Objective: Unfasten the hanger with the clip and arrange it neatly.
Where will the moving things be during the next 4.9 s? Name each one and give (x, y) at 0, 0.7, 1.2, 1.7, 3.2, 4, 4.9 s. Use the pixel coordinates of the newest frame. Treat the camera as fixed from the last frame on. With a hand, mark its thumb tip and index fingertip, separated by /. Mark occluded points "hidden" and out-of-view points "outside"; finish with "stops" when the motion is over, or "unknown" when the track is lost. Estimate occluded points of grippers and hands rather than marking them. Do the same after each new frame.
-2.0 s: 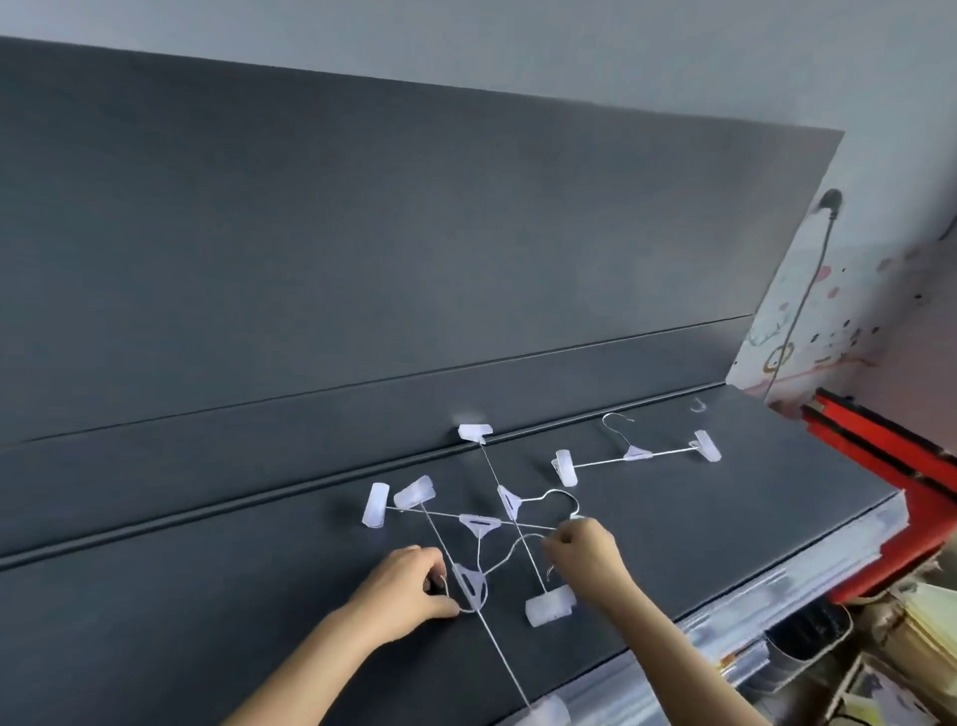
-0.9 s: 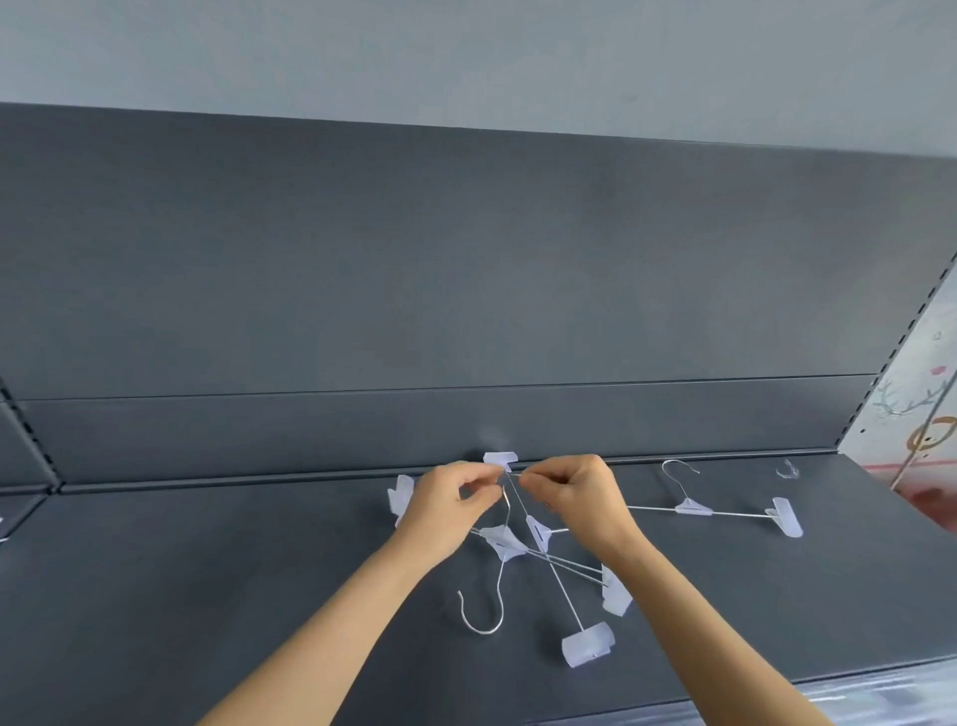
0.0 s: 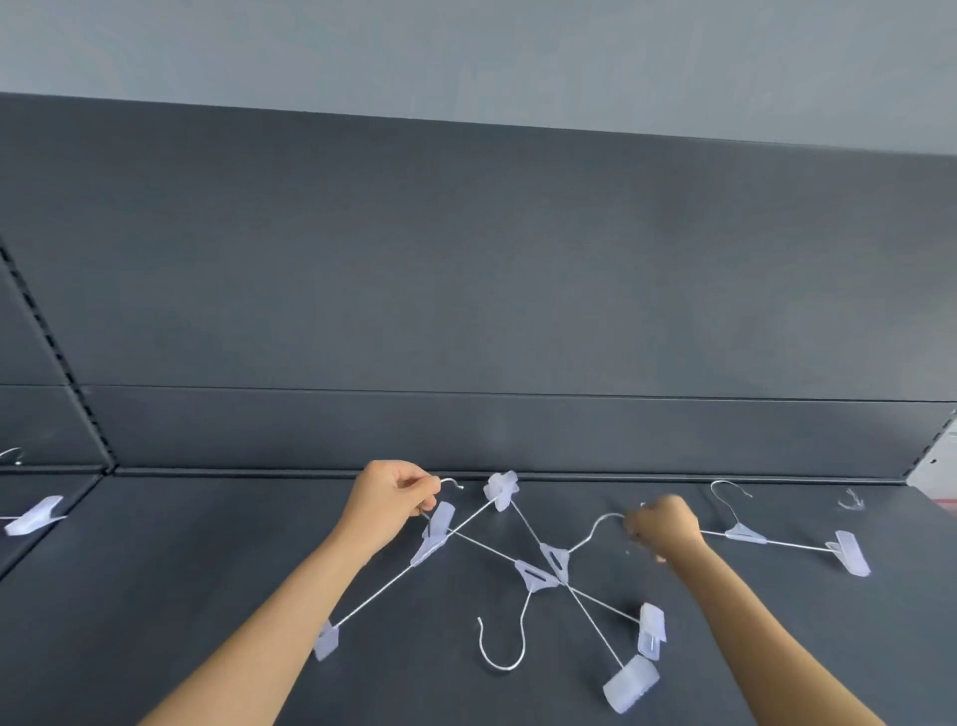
white clip hanger with metal hook: (429, 545) (393, 494) (477, 539) (405, 540) (551, 569) (510, 572) outside
white clip hanger with metal hook: (535, 576) (535, 576) (535, 576) (535, 576) (601, 569) (550, 562) outside
white clip hanger with metal hook: (556, 561) (615, 491) (504, 548) (431, 537) (559, 569) (506, 565) outside
white clip hanger with metal hook: (745, 533) (745, 533) (745, 533) (745, 533) (745, 533) (761, 579) (128, 606)
left hand: (431, 482)/(439, 495) (400, 422)/(407, 434) (485, 459)/(494, 469) (419, 462)/(431, 466) (557, 495)/(565, 497) (498, 495)/(507, 502) outside
right hand: (642, 531)/(643, 534) (639, 409)/(628, 418) (521, 470)/(509, 472) (580, 537)/(574, 554) (649, 553)/(651, 569) (760, 564)/(753, 582) (156, 576)/(126, 612)

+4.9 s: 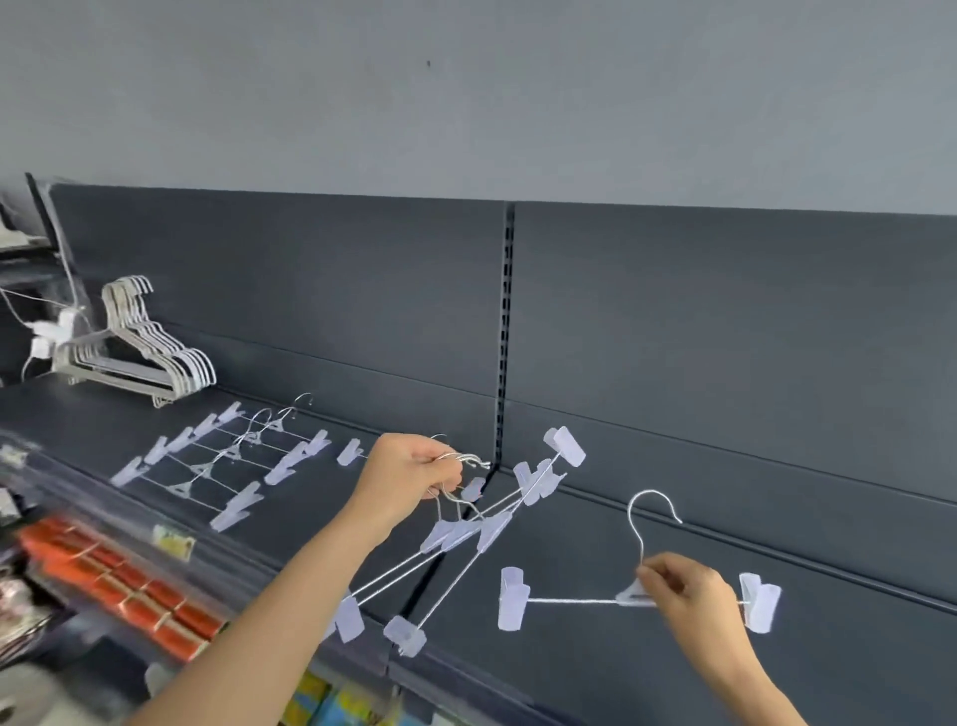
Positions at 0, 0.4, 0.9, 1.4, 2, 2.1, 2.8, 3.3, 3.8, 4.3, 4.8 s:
white clip hanger with metal hook: (437, 536) (346, 491) (350, 472) (364, 491) (346, 485) (340, 481) (356, 465) (348, 458) stops
white clip hanger with metal hook: (493, 528) (398, 513) (389, 514) (410, 537) (405, 530) (404, 522) (412, 510) (402, 506) (381, 505) (383, 507) (359, 518)
white clip hanger with metal hook: (461, 533) (366, 499) (363, 491) (383, 517) (374, 512) (370, 506) (386, 489) (372, 491) (353, 496) (356, 493) (344, 483)
white clip hanger with metal hook: (639, 594) (547, 535) (536, 538) (525, 586) stops
left hand: (452, 467)/(458, 479) (382, 438)/(386, 449) (405, 442)/(402, 446) (423, 467)/(421, 470) (353, 517)/(364, 505) (329, 547)/(335, 529) (348, 526)/(353, 511) (333, 506)/(331, 510) (322, 517)/(322, 513) (328, 508)/(326, 507) (322, 503)/(320, 513)
right hand: (643, 576)/(637, 599) (556, 523)/(547, 538) (547, 531)/(536, 541) (550, 587)/(531, 598) (418, 536)/(425, 531) (422, 579)/(414, 551) (430, 561)/(420, 534) (424, 563)/(412, 539) (443, 540)/(450, 523) (446, 530)/(455, 525) (431, 545)/(430, 543)

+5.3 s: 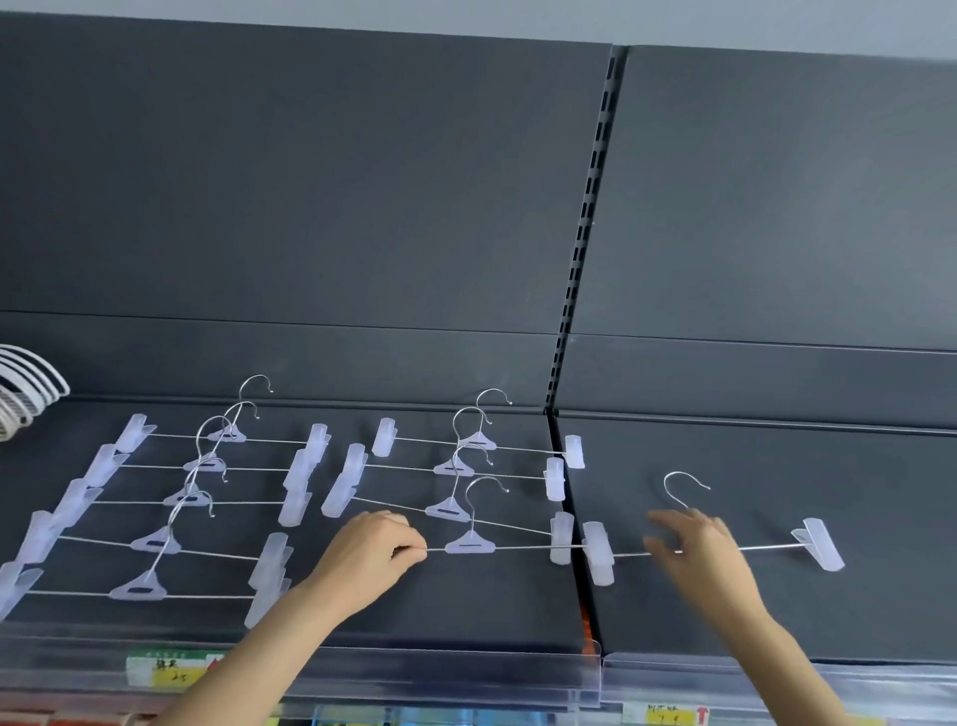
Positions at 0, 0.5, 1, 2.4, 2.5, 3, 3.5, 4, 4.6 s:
white clip hanger with metal hook: (470, 543) (470, 567) (486, 549) (462, 537) stops
white clip hanger with metal hook: (700, 546) (710, 543) (730, 535) (491, 594) (491, 594) (479, 603) stops
white clip hanger with metal hook: (477, 442) (477, 442) (477, 442) (477, 442) (477, 442) (477, 442) (471, 442) (470, 438) (454, 434)
left hand: (424, 535)/(415, 553) (471, 553)/(444, 554) (497, 551)/(462, 557) (340, 479)/(341, 498) (340, 477)/(343, 493) (345, 442)/(342, 447) (341, 456)/(352, 456) (339, 466)/(349, 468) (357, 460)/(361, 460)
right hand: (649, 536)/(643, 519) (724, 566)/(702, 532) (726, 549)/(710, 538) (493, 667)/(480, 631) (493, 675)/(473, 632) (583, 456)/(576, 474) (568, 442)/(558, 434) (567, 432)/(556, 423) (557, 435)/(544, 425)

